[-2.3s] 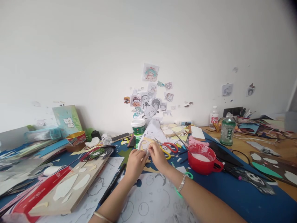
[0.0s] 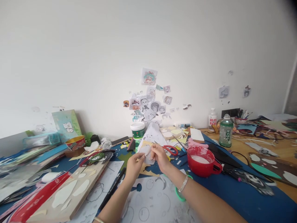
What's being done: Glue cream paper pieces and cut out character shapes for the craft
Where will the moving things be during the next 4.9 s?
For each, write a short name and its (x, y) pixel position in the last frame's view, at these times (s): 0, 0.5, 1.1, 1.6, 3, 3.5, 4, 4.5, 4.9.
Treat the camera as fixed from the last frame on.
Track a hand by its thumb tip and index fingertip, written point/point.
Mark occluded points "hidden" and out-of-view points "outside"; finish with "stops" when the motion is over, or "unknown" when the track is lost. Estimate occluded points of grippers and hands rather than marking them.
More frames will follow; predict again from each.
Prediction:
round white paper cutout: (147, 155) (141, 154) (143, 149) (143, 152) (146, 156) (145, 156) (145, 159) stops
left hand: (144, 155)/(145, 155) (139, 156)/(140, 154) (139, 153)/(140, 146) (138, 151)/(140, 148) (144, 155)/(142, 153) (146, 155)/(145, 158) (145, 157)/(143, 165) stops
right hand: (151, 147)/(152, 152) (152, 147)/(152, 149) (152, 147)/(151, 146) (152, 146)/(151, 145) (150, 151)/(151, 152) (147, 155)/(145, 157) (148, 155)/(146, 160) (147, 156)/(147, 162) (147, 157)/(147, 163)

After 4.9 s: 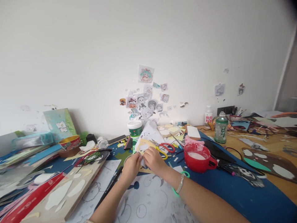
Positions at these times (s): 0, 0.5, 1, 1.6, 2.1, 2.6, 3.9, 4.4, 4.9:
round white paper cutout: (142, 159) (143, 157) (143, 160) (143, 159) (143, 159) (143, 160) (138, 149) (145, 152) (143, 152)
left hand: (142, 156)/(138, 163) (141, 155)/(139, 162) (142, 156)/(140, 163) (141, 156)/(140, 162) (141, 156)/(140, 163) (141, 156)/(140, 163) (134, 149)/(135, 154) (139, 150)/(142, 154) (137, 150)/(139, 152)
right hand: (144, 155)/(145, 161) (145, 153)/(145, 158) (146, 156)/(147, 160) (145, 155)/(145, 158) (145, 155)/(144, 159) (145, 155)/(145, 160) (159, 144)/(158, 148) unknown

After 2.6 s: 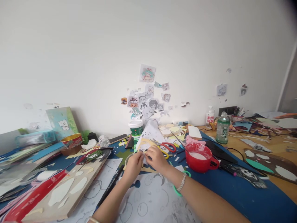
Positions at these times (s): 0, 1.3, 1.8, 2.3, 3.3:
round white paper cutout: (144, 159) (140, 148) (147, 151) (145, 151) (138, 149)
left hand: (143, 155)/(141, 162) (136, 148)/(136, 153) (140, 149)/(143, 153) (139, 148)/(141, 151) (138, 149)/(137, 153)
right hand: (146, 154)/(146, 159) (160, 143)/(159, 147) unknown

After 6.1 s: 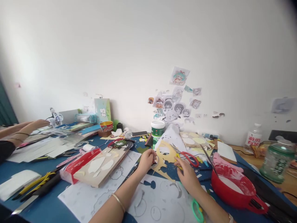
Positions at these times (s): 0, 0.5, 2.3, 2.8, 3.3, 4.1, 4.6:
thin roll of tape: (154, 159) (155, 159) (152, 160) (152, 160) (152, 160) (145, 157) (144, 156)
left hand: (152, 157)/(155, 156) (156, 153)/(159, 154) (97, 222)/outside unknown
right hand: (180, 168)/(174, 159) (179, 171)/(172, 163) (178, 171)/(172, 166) (178, 172)/(171, 168) (177, 172)/(171, 169) (177, 173)/(170, 170) (168, 178)/(163, 170)

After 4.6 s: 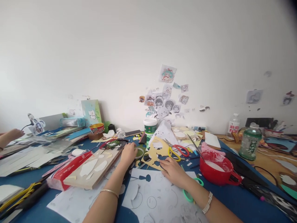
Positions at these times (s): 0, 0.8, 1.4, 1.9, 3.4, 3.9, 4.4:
cream paper sheet with cut-out holes: (155, 154) (158, 152) (136, 134) (137, 139) (140, 149) stops
white sheet printed with two dark squares: (164, 133) (164, 133) (164, 133) (164, 133) hidden (138, 118) (141, 119)
left hand: (137, 149)/(137, 148) (149, 155)/(153, 153) (139, 145)/(135, 136) (144, 145)/(142, 139) unknown
right hand: (162, 171)/(157, 165) (162, 171)/(157, 166) (170, 163)/(170, 154) (172, 153)/(174, 147) (175, 150)/(176, 143) (173, 154)/(174, 150) (163, 139)/(164, 138)

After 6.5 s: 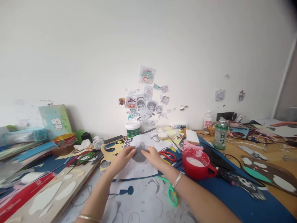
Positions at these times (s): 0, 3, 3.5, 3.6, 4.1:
white sheet printed with two dark squares: (135, 166) (125, 160) (108, 136) (114, 136) (126, 145)
white sheet printed with a gray shape: (145, 147) (153, 141) (153, 141) (153, 141) hidden
left hand: (136, 149)/(136, 150) (116, 148)/(117, 150) (108, 145)/(109, 140) (116, 146)/(119, 141) (79, 149)/(95, 140)
right hand: (142, 151)/(145, 155) (128, 180)/(125, 185) (142, 151)/(138, 158) (144, 147)/(141, 148) (152, 144)/(156, 136)

